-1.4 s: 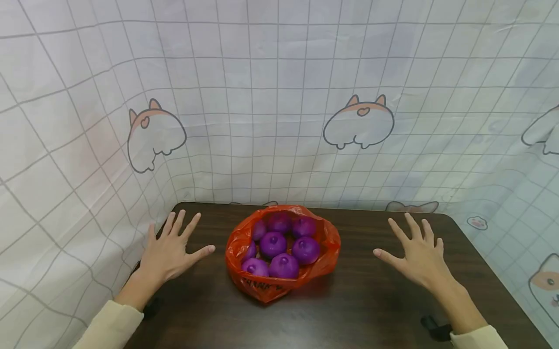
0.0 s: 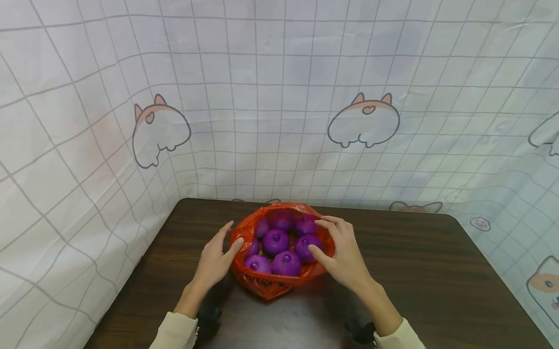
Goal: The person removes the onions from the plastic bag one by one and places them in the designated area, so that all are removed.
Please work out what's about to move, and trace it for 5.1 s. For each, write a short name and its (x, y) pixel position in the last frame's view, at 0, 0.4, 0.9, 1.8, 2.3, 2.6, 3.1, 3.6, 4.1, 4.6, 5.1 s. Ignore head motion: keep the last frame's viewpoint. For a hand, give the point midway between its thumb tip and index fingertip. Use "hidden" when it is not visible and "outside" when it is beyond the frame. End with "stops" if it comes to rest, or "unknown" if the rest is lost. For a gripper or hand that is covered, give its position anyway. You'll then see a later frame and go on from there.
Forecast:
purple onion: (308, 248) (308, 248) (308, 248) (306, 248) (306, 243) (306, 235) (324, 220) (347, 215) (356, 217) (361, 221) (359, 231)
right hand: (310, 233) (295, 234) (301, 237) (300, 243) (301, 238) (301, 231) (321, 217) (344, 211) (352, 211) (356, 217) (356, 225)

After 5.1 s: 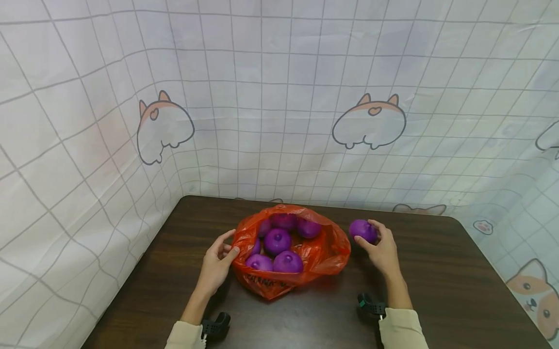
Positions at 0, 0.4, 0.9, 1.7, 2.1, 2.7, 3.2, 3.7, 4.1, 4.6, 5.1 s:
right hand: (359, 226) (359, 231) (357, 231) (356, 225) (356, 224) (358, 225) (358, 224) (356, 223) (356, 223) (366, 209) (331, 204)

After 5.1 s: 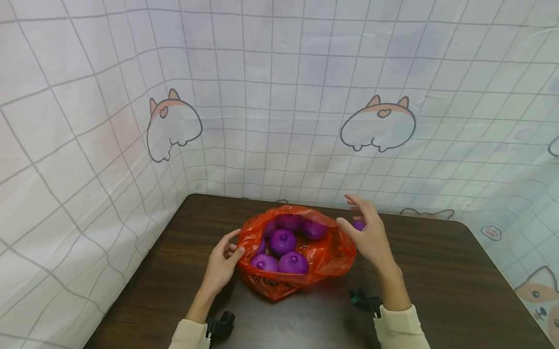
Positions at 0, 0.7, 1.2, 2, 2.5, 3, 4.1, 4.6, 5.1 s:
purple onion: (293, 265) (293, 265) (293, 265) (293, 266) (294, 267) (296, 261) (327, 225) (350, 217) (369, 214)
right hand: (338, 206) (287, 249) (286, 259) (289, 262) (290, 262) (293, 256) (326, 222) (348, 214) (367, 210)

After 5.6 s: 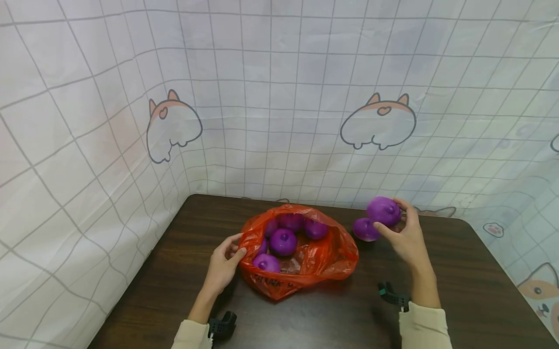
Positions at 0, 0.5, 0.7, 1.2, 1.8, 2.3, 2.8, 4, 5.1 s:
purple onion: (383, 212) (393, 216) (394, 217) (400, 220) (399, 227) (398, 231) stops
right hand: (381, 210) (389, 213) (391, 214) (395, 217) (396, 223) (395, 228) (394, 230) (392, 229) (402, 220)

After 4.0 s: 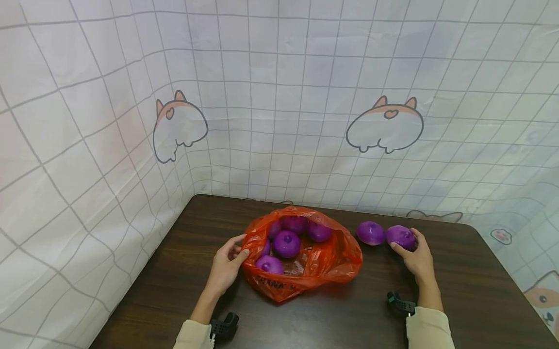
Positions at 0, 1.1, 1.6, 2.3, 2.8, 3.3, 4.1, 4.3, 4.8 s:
right hand: (397, 233) (407, 225) (392, 204) (317, 220) (286, 245) (275, 259) (270, 264) (270, 264) (274, 260)

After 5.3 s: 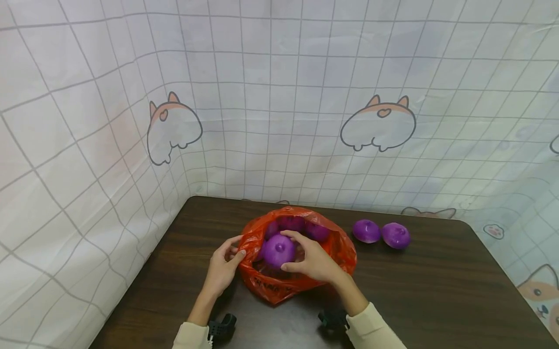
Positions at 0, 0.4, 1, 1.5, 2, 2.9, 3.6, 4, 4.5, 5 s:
purple onion: (279, 251) (290, 240) (315, 222) (339, 211) (365, 207) (415, 233) (427, 237) (429, 237) (428, 240) (425, 240)
right hand: (280, 246) (292, 234) (316, 220) (340, 210) (364, 206) (413, 229) (424, 234) stops

